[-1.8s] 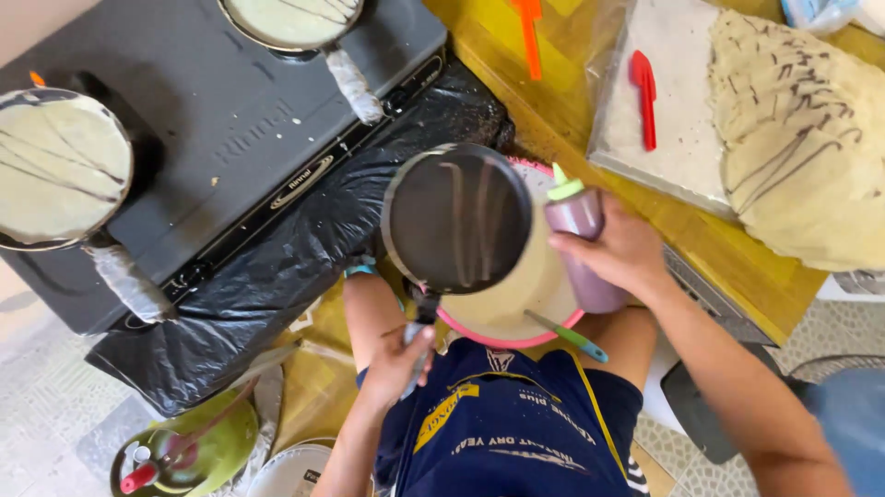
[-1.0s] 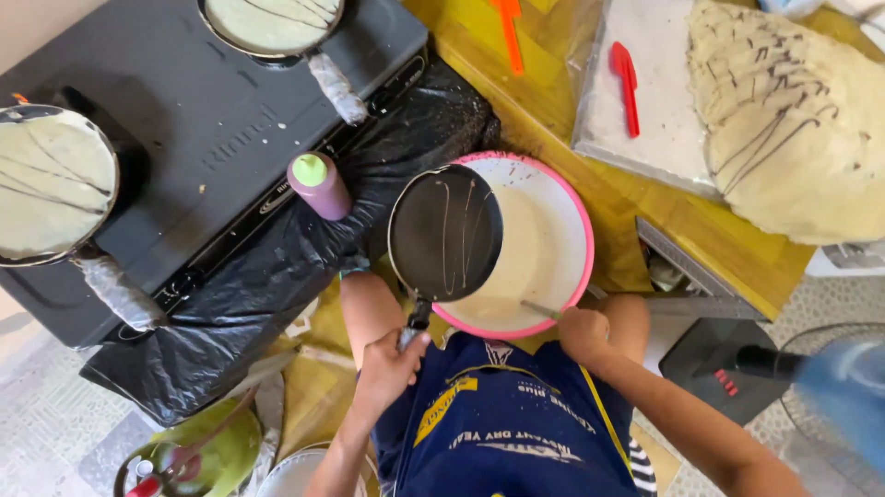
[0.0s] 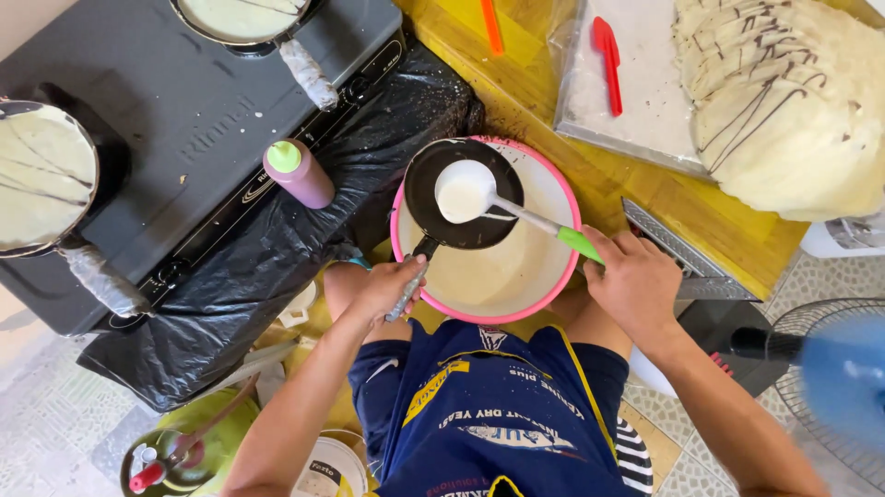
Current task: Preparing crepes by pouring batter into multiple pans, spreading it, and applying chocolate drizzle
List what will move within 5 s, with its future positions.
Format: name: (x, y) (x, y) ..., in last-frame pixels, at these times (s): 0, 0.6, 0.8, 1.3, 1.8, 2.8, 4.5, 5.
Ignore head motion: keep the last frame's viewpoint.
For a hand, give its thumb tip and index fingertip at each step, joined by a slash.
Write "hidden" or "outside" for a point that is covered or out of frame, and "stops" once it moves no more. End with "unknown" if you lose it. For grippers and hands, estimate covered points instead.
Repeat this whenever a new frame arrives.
small black frying pan with wrapped handle: (463, 195) (425, 163) (443, 133) (531, 212) (543, 205) (483, 224) (59, 170) (59, 170)
small black frying pan with wrapped handle: (36, 177) (36, 177) (36, 177) (36, 177) (36, 177) (36, 177) (605, 154) (798, 149)
metal ladle with green handle: (523, 214) (510, 174) (516, 189) (555, 203) (574, 194) (523, 302) (564, 307) (564, 307)
left hand: (425, 255)/(423, 281) (432, 266)/(443, 284) (455, 239)/(464, 257) (486, 283)/(473, 300) (491, 304)/(484, 318) (405, 293)/(412, 299) (88, 263)/(108, 253) unknown
right hand: (596, 258)/(587, 234) (588, 227)/(575, 200) (594, 249)/(582, 222) (601, 263)/(609, 234) (616, 264)/(630, 234) (547, 312)/(550, 308) (652, 294)/(619, 263) (736, 262)/(795, 238)

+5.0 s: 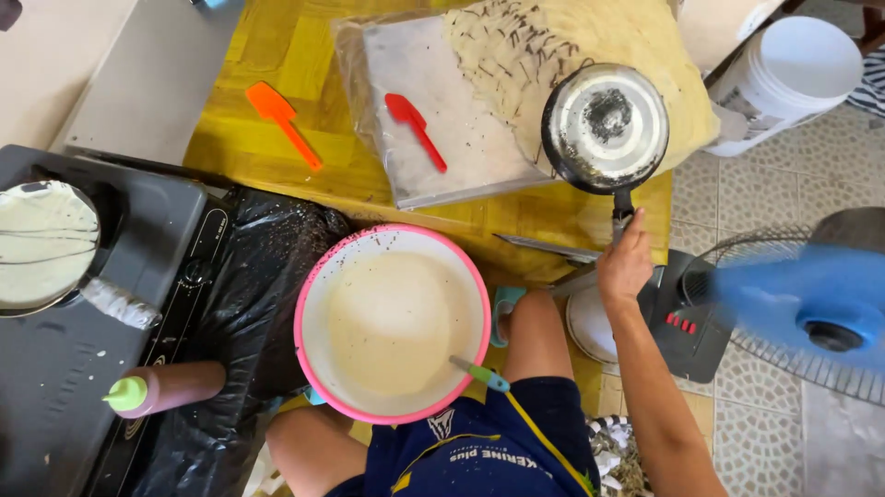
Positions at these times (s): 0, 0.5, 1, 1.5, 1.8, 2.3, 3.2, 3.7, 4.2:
small black frying pan with wrapped handle: (604, 127) (615, 74) (115, 424) (169, 472) (366, 355) (432, 335) (181, 451) (325, 347) (536, 346)
chocolate squeeze bottle with green cap: (166, 387) (166, 387) (206, 356) (245, 326) (442, 356) (501, 323) (177, 336) (177, 358) (177, 358)
red silicone spatula: (415, 130) (415, 130) (415, 130) (415, 130) (415, 130) (415, 130) (415, 130) (422, 139) (632, 354)
right hand: (616, 245)/(645, 207) (588, 214)/(607, 209) (289, 408)/(297, 425) (249, 327)/(250, 306) (406, 392)/(419, 333) (479, 365)/(498, 320) (209, 345)/(205, 305) (461, 164)/(452, 140) (640, 387)/(639, 376)

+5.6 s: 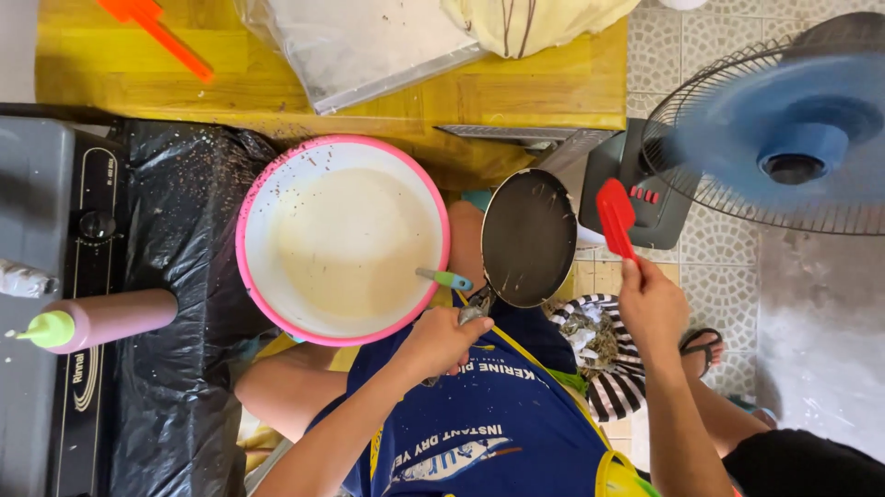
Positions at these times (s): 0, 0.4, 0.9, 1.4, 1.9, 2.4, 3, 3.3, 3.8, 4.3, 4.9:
small black frying pan with wrapped handle: (528, 237) (546, 242) (423, 233) (235, 334) (264, 302) (282, 273) (243, 269) (238, 241) (337, 246) (340, 229) (302, 255)
metal ladle with green handle: (441, 277) (441, 277) (441, 277) (441, 277) (400, 256) (379, 260) (296, 233) (306, 259) (366, 223) (380, 210) (384, 211)
red silicone spatula: (619, 225) (634, 255) (588, 194) (307, 38) (320, 39) stops
left hand: (489, 322)/(472, 346) (497, 328)/(481, 350) (402, 354)/(403, 373) (304, 424)/(317, 428) (307, 390)/(313, 411) (309, 352)/(315, 372) (287, 353)/(319, 361) (332, 320)/(351, 327) (354, 317)/(363, 338) (364, 333)/(374, 347) (335, 347)/(343, 364)
right hand: (622, 262)/(625, 262) (637, 289)/(642, 293) (600, 229)/(601, 224) (353, 117)/(362, 75) (458, 242)/(458, 243) (465, 248)/(455, 227) (405, 234)/(379, 214) (419, 255)/(388, 238) (447, 245)/(443, 218) (465, 244)/(462, 212) (465, 244)/(462, 216)

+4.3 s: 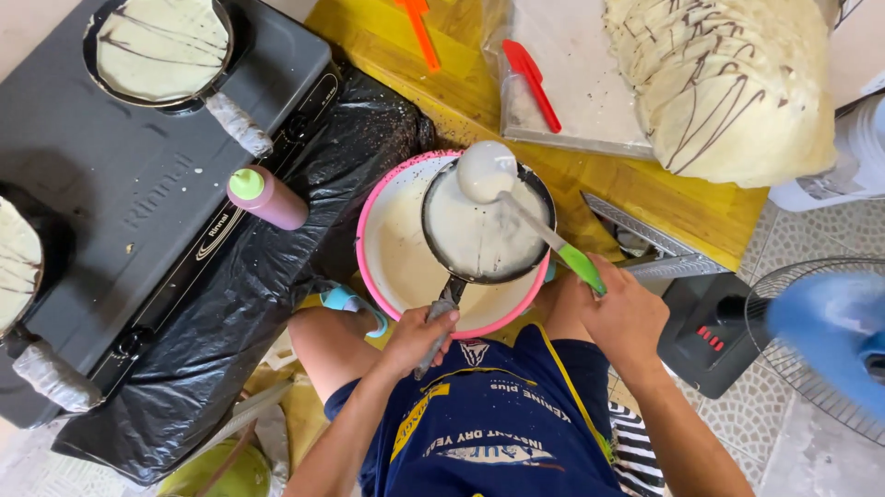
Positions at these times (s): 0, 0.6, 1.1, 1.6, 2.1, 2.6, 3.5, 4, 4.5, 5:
small black frying pan with wrapped handle: (488, 220) (447, 224) (444, 216) (447, 244) (451, 235) (433, 231) (175, 45) (164, 58) stops
small black frying pan with wrapped handle: (160, 47) (160, 47) (160, 47) (160, 47) (160, 47) (160, 47) outside (755, 142) (793, 119) (400, 114)
metal ladle with green handle: (532, 221) (531, 224) (519, 239) (504, 296) (503, 305) (521, 309) stops
left hand: (456, 312)/(451, 330) (424, 311)/(418, 330) (426, 302)/(408, 317) (371, 316)/(364, 324) (393, 305)/(372, 317) (423, 314)/(406, 328) (250, 94)/(276, 112) (268, 143)/(328, 130) (433, 254)/(468, 266) (488, 284)/(479, 258)
right hand: (584, 282)/(592, 256) (582, 282)/(587, 260) (559, 293)/(568, 274) (539, 314)/(536, 309) (522, 321)/(525, 298) (365, 175)/(363, 166) (517, 98)/(479, 84) (686, 275)/(686, 262) (716, 243)/(755, 222) (491, 254)/(453, 285)

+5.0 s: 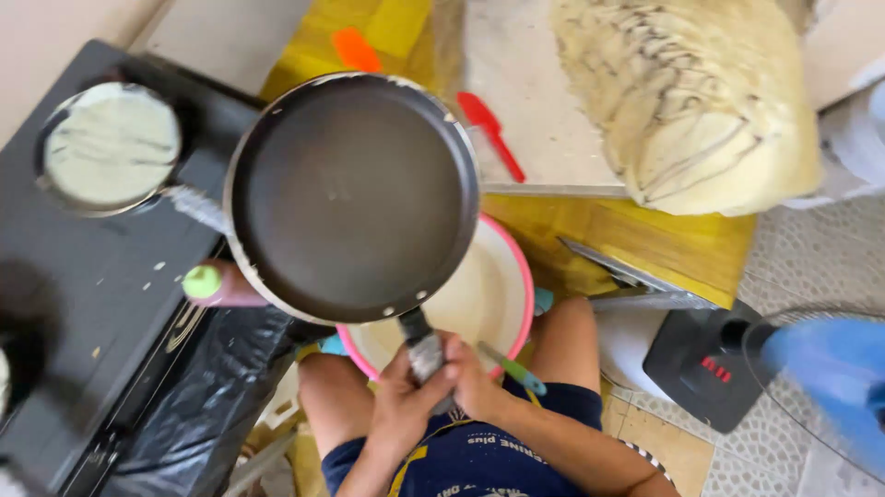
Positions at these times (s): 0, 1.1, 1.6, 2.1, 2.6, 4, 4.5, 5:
small black frying pan with wrapped handle: (353, 197) (428, 337) (413, 317) (25, 474) (346, 337) (348, 285) (419, 297) (440, 311)
chocolate squeeze bottle with green cap: (224, 284) (500, 313) (535, 345) (203, 314) (214, 315) stops
metal ladle with green handle: (509, 367) (509, 367) (509, 367) (509, 367) (499, 348) (412, 292) (453, 292) (512, 276)
left hand: (456, 371)/(446, 340) (425, 419)/(416, 443) (415, 411)/(413, 429) outside (363, 431)/(353, 459) (369, 372)/(394, 382) (404, 340)/(415, 365) (418, 388)/(418, 402)
right hand: (458, 336)/(425, 366) (484, 336)/(491, 293) (490, 354)/(519, 303) (202, 344)/(211, 282) (533, 343)/(536, 343) (506, 318)/(480, 301) (526, 333)/(521, 309) (562, 333)/(571, 305)

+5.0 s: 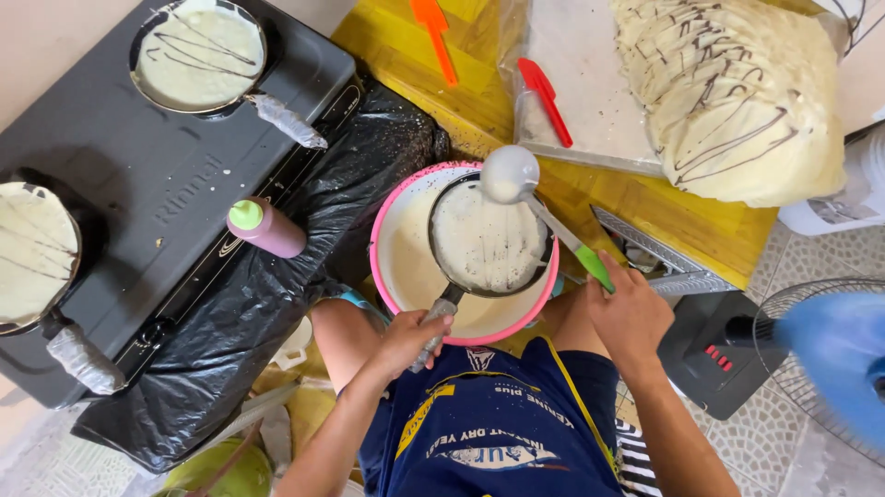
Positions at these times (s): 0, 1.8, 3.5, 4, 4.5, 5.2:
small black frying pan with wrapped handle: (28, 255) (28, 255) outside outside (298, 174) (368, 267)
small black frying pan with wrapped handle: (489, 235) (401, 251) hidden (28, 267) stops
chocolate squeeze bottle with green cap: (267, 228) (267, 228) (267, 228) (267, 228) (337, 244) (455, 271)
metal ladle with green handle: (550, 221) hidden (543, 322) stops
left hand: (450, 316)/(445, 332) (333, 349)/(314, 324) unknown
right hand: (590, 279)/(600, 255) (283, 333)/(285, 312) (690, 73)/(711, 35) (712, 25)/outside (419, 267)/(406, 289) (429, 287)/(445, 234)

